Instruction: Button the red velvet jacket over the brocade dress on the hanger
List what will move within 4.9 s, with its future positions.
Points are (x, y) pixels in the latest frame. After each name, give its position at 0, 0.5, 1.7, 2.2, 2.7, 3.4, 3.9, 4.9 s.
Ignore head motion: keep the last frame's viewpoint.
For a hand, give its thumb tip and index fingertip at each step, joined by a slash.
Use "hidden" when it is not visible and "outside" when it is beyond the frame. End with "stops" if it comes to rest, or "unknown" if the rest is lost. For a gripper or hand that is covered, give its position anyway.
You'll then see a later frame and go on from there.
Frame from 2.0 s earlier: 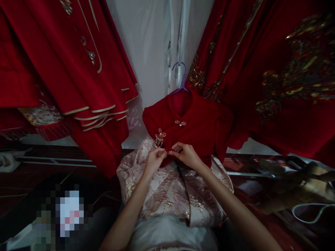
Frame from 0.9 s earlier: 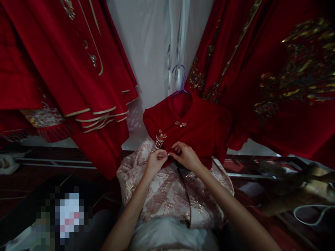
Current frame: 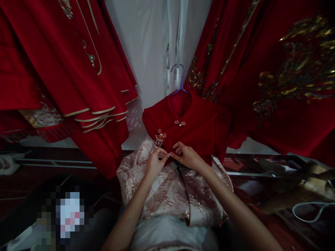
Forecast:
red velvet jacket: (185, 129) (185, 129) (192, 131) (191, 131) (186, 115) (185, 119) (181, 127) (192, 136)
pink-gold brocade dress: (172, 190) (172, 190) (172, 190) (172, 190) (172, 190) (172, 190) (175, 175) (176, 179)
left hand: (171, 155)/(168, 155) (170, 148)/(167, 144) (185, 124)/(184, 123) (182, 121)/(182, 121) (155, 114)/(151, 113) (147, 109)/(146, 118) (151, 113)/(149, 119) (171, 126)/(171, 130)
right hand: (172, 155)/(173, 149) (179, 156)/(178, 152) (205, 166)/(204, 163) (197, 135)/(193, 129) (196, 114)/(208, 111) (226, 99)/(227, 112) (226, 100)/(224, 108) (219, 133)/(218, 136)

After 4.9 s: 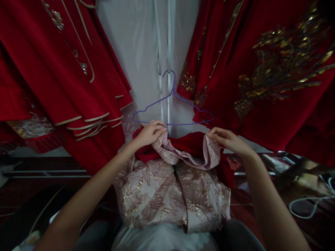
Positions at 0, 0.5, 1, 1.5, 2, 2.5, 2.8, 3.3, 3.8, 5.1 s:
red velvet jacket: (181, 144) (181, 144) (181, 144) (181, 144) (181, 144) (181, 144) (181, 144) (181, 144) (147, 147) (165, 125)
left hand: (165, 131)/(166, 134) (177, 139)/(176, 141) (175, 139)/(174, 142) (178, 136)/(179, 139) (147, 116)/(148, 123) (128, 124)/(131, 129) (128, 120)/(132, 124) (139, 113)/(140, 120) (145, 133)/(144, 132) (163, 113)/(161, 115)
right hand: (210, 135)/(210, 138) (231, 122)/(231, 125) (234, 120)/(234, 124) (222, 112)/(222, 115) (206, 104)/(208, 106) (206, 104)/(208, 106) (206, 103)/(209, 106) (205, 106)/(208, 110) (205, 106)/(209, 109) (202, 107)/(209, 115)

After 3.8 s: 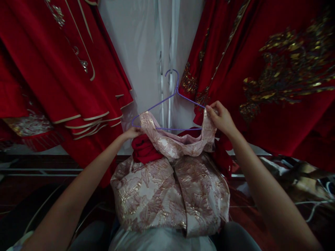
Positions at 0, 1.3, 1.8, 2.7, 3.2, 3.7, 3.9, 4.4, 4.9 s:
red velvet jacket: (148, 148) (168, 127) (167, 126) (180, 124) (181, 133) (182, 137) stops
pink-gold brocade dress: (171, 181) (173, 184) (171, 197) stops
left hand: (145, 134)/(144, 132) (165, 113)/(162, 116) (160, 117)/(159, 118) (164, 119)/(162, 118) (162, 117)/(161, 119) (172, 123)/(172, 124) (176, 133)/(173, 128) (178, 131)/(175, 127) (178, 131)/(176, 127)

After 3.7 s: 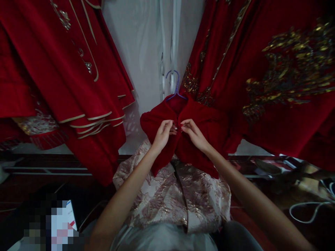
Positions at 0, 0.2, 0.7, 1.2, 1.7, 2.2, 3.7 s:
left hand: (174, 122)/(174, 123) (177, 132)/(175, 127) (179, 130)/(176, 126) (179, 130)/(178, 127) (178, 130)/(178, 127) (175, 129)/(174, 125) (163, 144)/(160, 140)
right hand: (182, 128)/(182, 125) (182, 129)/(182, 124) (181, 125)/(183, 123) (181, 128)/(180, 123) (181, 129)/(180, 123) (180, 129)/(182, 123) (176, 154)/(178, 150)

